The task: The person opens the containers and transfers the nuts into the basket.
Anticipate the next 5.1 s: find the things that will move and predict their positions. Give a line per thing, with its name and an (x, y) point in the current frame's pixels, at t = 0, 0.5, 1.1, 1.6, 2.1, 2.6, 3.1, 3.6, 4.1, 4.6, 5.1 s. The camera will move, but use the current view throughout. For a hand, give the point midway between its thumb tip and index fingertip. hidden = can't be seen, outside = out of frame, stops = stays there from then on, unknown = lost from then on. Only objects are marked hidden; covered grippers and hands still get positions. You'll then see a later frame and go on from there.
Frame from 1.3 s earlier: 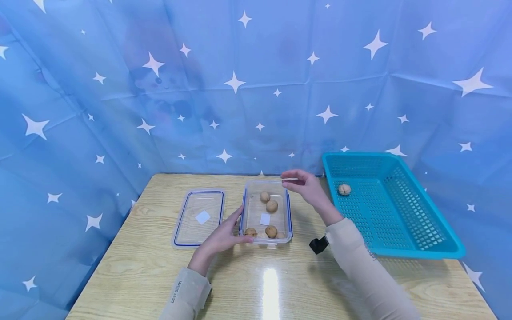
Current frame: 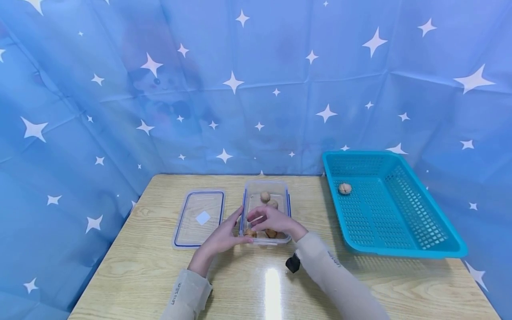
brown walnut: (251, 234) (251, 232) (250, 232) (250, 225) (254, 213) (262, 200) (273, 185) (291, 173) (319, 161) (340, 162) (348, 171)
right hand: (255, 224) (255, 232) (255, 232) (255, 223) (259, 211) (267, 198) (280, 184) (299, 171) (326, 159) (348, 159) (356, 169)

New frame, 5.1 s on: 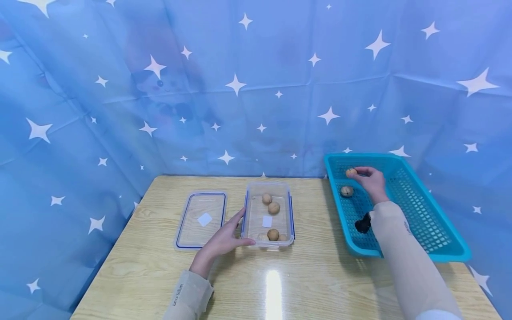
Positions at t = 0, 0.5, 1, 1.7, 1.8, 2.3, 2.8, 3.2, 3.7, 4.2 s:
brown walnut: (350, 173) (352, 183) (352, 189) stops
right hand: (359, 171) (361, 181) (360, 187) (363, 186) (364, 185) (366, 177) (362, 169) (356, 163) (344, 160) (331, 162)

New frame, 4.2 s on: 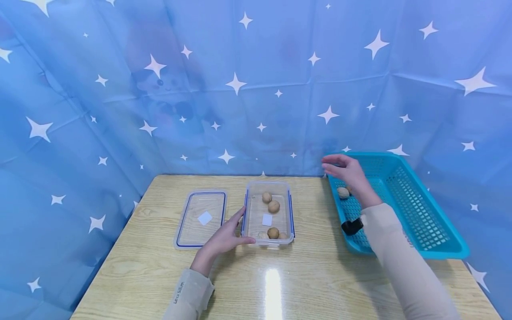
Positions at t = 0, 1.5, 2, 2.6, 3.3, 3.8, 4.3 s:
brown walnut: (273, 233) (273, 233) (273, 233) (264, 232) (255, 232) (255, 230) (260, 215)
right hand: (330, 160) (290, 203) (273, 216) (262, 232) (260, 232) (261, 228) (265, 214)

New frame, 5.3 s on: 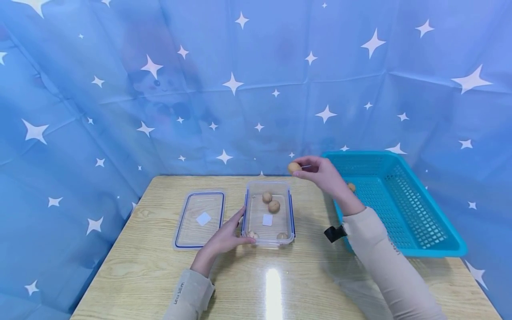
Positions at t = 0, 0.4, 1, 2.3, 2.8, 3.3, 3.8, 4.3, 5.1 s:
brown walnut: (294, 168) (313, 156) (332, 153) (345, 177) (342, 181) (338, 183) stops
right hand: (300, 167) (319, 154) (339, 151) (351, 175) (349, 178) (347, 180) (348, 173) (346, 164) (332, 151)

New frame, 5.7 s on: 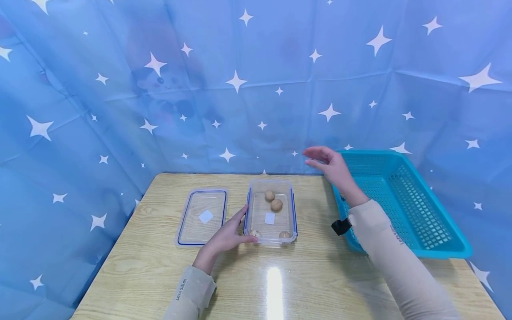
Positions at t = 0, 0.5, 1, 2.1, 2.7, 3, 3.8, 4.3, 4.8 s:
right hand: (312, 155) (292, 176) (278, 193) (263, 219) (261, 231) (261, 232) (260, 233) (260, 232) (259, 227)

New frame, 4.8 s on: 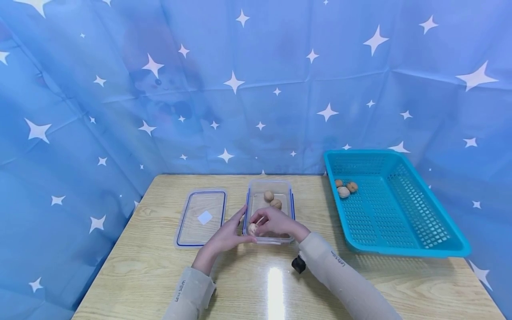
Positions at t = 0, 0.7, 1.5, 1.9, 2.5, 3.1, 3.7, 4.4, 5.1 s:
pale walnut: (253, 228) (266, 200) (305, 162) (325, 158) (348, 166) (350, 177) (347, 182) stops
right hand: (258, 227) (271, 197) (312, 160) (334, 154) (356, 163) (359, 173) (354, 178) (358, 172) (354, 158)

